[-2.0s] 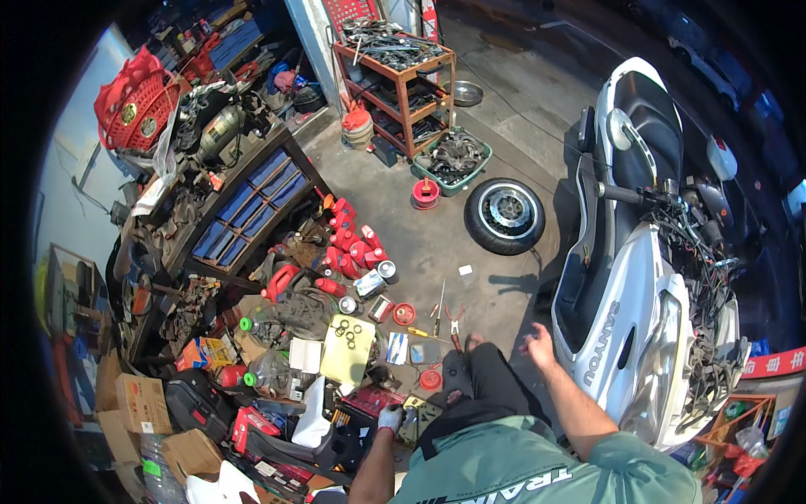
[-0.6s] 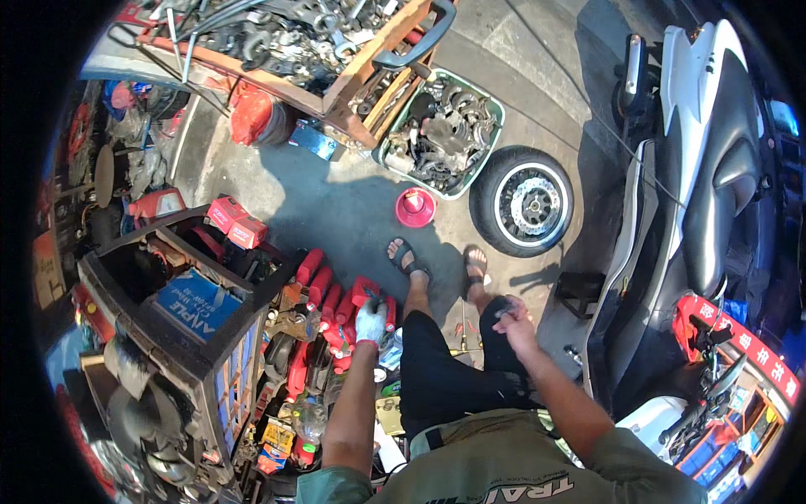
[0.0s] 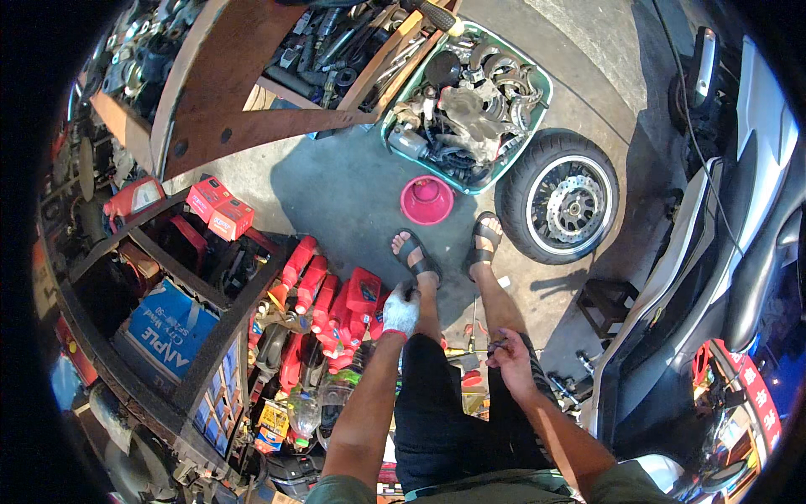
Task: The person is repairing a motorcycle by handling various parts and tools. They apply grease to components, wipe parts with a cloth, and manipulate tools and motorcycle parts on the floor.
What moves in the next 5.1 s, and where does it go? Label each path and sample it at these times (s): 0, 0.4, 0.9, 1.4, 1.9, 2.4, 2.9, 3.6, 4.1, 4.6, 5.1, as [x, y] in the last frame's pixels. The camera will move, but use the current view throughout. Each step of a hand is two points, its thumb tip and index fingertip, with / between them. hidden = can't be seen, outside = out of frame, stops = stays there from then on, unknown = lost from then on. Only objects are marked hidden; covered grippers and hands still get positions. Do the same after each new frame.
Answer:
dirty grey work glove with red cuff: [462, 108] [462, 108] [462, 108] [462, 108] [462, 108] [464, 220] [447, 235] [458, 235] [456, 245] [434, 229] [473, 258]
small metal ring: [497, 346] [498, 341] [525, 334] [548, 243] [527, 239] [501, 235] [491, 224] [487, 225] [484, 226] hidden hidden
left hand: [414, 291]/[411, 283] [429, 213]/[423, 206] [456, 117]/[439, 107] [466, 164]/[456, 161] [452, 273]/[451, 268] [424, 202]/[455, 203] [448, 238]/[447, 227] [438, 241]/[435, 234] [430, 241]/[432, 234] [452, 245]/[450, 237] [449, 248]/[449, 245]
right hand: [496, 350]/[499, 329] [497, 346]/[501, 323] [527, 339]/[533, 317] [540, 249]/[554, 223] [485, 128]/[487, 95] [504, 243]/[505, 199] [493, 247]/[501, 213] [473, 246]/[483, 215] [477, 253]/[481, 217] [474, 260]/[459, 252] [459, 299]/[446, 282]

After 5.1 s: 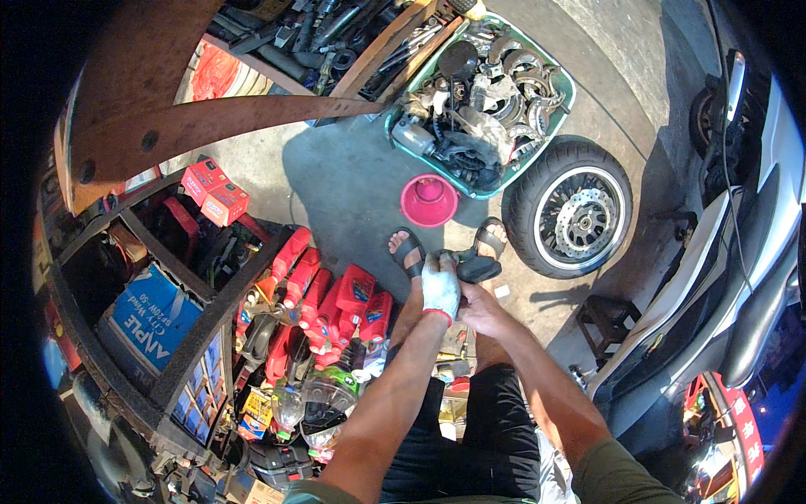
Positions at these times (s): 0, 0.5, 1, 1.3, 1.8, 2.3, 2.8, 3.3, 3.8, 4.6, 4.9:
dirty grey work glove with red cuff: [472, 268] [439, 240] [454, 259] [456, 253] [455, 241] [459, 280] [448, 269] [453, 261] stops
left hand: [447, 256]/[448, 252] [415, 236]/[416, 235] [460, 250]/[464, 248] [432, 237]/[436, 236] [446, 240]/[451, 241] [427, 175]/[416, 173] [416, 99]/[406, 85] [417, 87]/[410, 83] [417, 89]/[411, 83] [413, 90]/[404, 85] [401, 84]/[399, 81]
right hand: [454, 310]/[441, 291] [471, 254]/[474, 228] [460, 282]/[470, 232] [465, 276]/[486, 232] [459, 273]/[462, 242] [463, 266]/[461, 265] [448, 261]/[446, 259] [451, 253]/[451, 250] stops

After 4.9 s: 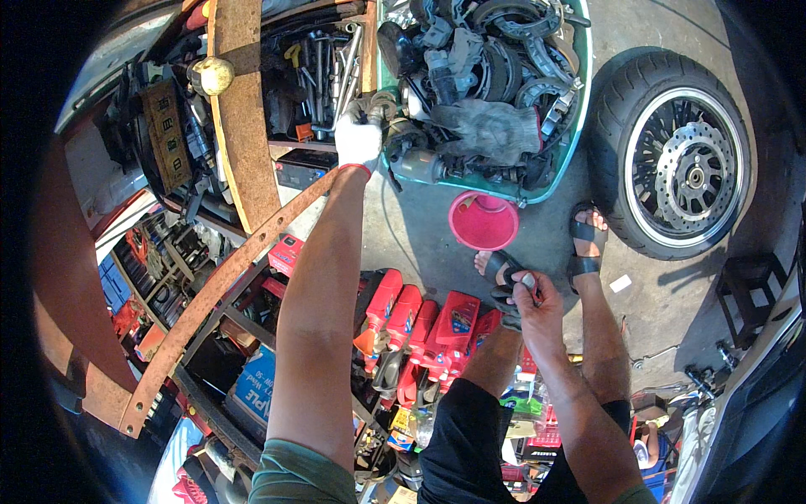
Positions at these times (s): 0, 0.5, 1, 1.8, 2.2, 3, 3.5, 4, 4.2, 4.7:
dirty grey work glove with red cuff: [508, 305] [507, 304] [507, 303] [506, 303] [504, 303] [505, 304] [513, 312] [572, 379] [594, 420] outside
round dark metal part: hidden hidden [385, 102] [399, 101] [394, 94] [386, 97] [402, 160] [486, 302] [493, 377] outside
left hand: [380, 107]/[379, 104] [379, 106]/[378, 100] [375, 105]/[375, 99] [403, 107]/[406, 95] [402, 101]/[404, 93] [396, 94]/[399, 92] [380, 175]/[410, 158] [449, 315]/[493, 288] [450, 385]/[504, 350] outside
right hand: [516, 284]/[515, 278] [514, 284]/[514, 278] [514, 282]/[512, 276] [515, 281]/[513, 274] [513, 282]/[514, 275] [512, 283]/[511, 276] [523, 285]/[532, 280] [585, 360]/[591, 353] [611, 402]/[616, 396] outside

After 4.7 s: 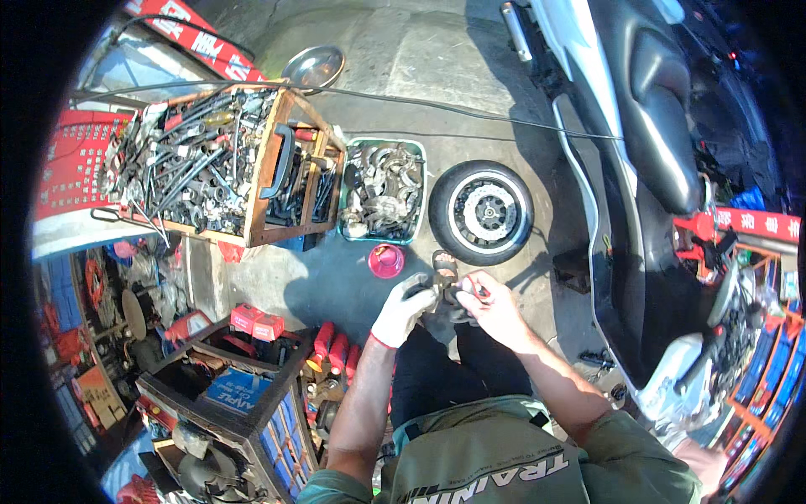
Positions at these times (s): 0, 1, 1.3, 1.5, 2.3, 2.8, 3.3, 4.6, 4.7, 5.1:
dirty grey work glove with red cuff: [458, 310] [562, 387] [583, 384] [585, 387] [557, 367] [518, 367] [515, 372] [484, 418] [480, 416] [459, 427]
round dark metal part: [431, 290] [565, 332] [597, 335] [606, 343] [543, 327] [428, 293] [389, 261] [529, 370] [539, 379] [552, 394]
small metal ring: [453, 292] [582, 353] [605, 355] [608, 356] [568, 336] hidden hidden hidden hidden hidden
left hand: [431, 295]/[440, 282] [555, 344]/[573, 314] [592, 348]/[603, 318] [602, 352]/[615, 325] [552, 338]/[548, 328] [428, 287]/[422, 290] [389, 249]/[396, 247] [537, 370]/[538, 370] [546, 380]/[546, 380] [554, 398]/[554, 397]
right hand: [459, 298]/[463, 292] [583, 363]/[583, 357] [605, 364]/[604, 360] [608, 364]/[608, 360] [570, 342]/[570, 339] [520, 345]/[519, 337] [519, 351]/[518, 345] [487, 412]/[485, 409] [491, 415]/[489, 414] [469, 431]/[466, 428]

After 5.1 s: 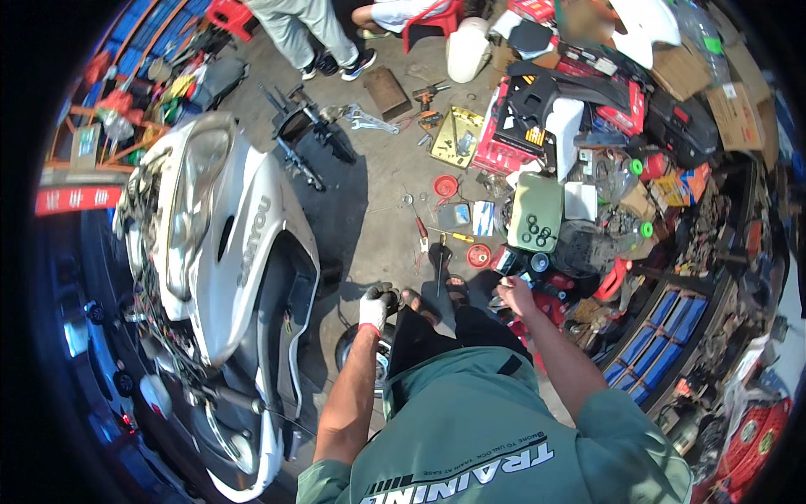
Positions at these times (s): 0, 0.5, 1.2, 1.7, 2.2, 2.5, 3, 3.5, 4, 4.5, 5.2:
dirty grey work glove with red cuff: [501, 300] [477, 318] [418, 262] [414, 256] [411, 253] [411, 250] stops
round dark metal part: [389, 300] [406, 216] [444, 185] [448, 186] [448, 186] [448, 186] [445, 186] [441, 186] [442, 188] stops
left hand: [389, 293]/[389, 285] [401, 212]/[406, 205] [446, 185]/[447, 185] [442, 185]/[439, 182] [440, 189]/[441, 180] [441, 192]/[440, 181] [438, 193]/[437, 184] [433, 189]/[434, 181] [434, 191]/[436, 184] [434, 191]/[435, 186] [428, 192]/[427, 190]
right hand: [497, 287]/[499, 280] [480, 303]/[484, 298] [420, 259]/[422, 256] [416, 254]/[418, 252] [413, 251]/[415, 250] [413, 248]/[416, 247] stops

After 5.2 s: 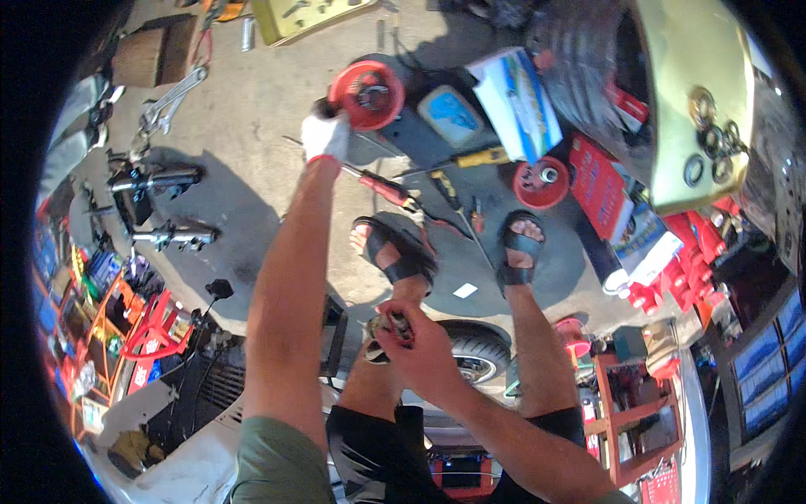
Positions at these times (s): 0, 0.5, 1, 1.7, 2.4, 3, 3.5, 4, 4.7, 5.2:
dirty grey work glove with red cuff: [378, 339] hidden hidden hidden hidden hidden hidden [496, 407] outside hidden
round dark metal part: [371, 92] [461, 206] [548, 216] [564, 219] [554, 214] [561, 218] [561, 218] [561, 218] hidden hidden
small red plastic bowl: [368, 96] [460, 211] [552, 223] [569, 224] [558, 220] [565, 223] [565, 223] [565, 223] [565, 223] hidden
left hand: [348, 109]/[344, 102] [423, 202]/[418, 182] [529, 207]/[526, 193] [546, 220]/[550, 202] [539, 243]/[543, 226] [548, 244]/[549, 232] [427, 233]/[426, 217] [448, 401]/[429, 368] outside unknown
right hand: [380, 328]/[385, 305] [380, 379]/[382, 362] [375, 399]/[377, 387] [397, 390]/[396, 373] [400, 394]/[386, 382] [393, 388]/[387, 368] [413, 383]/[416, 356] [515, 395]/[509, 379] unknown

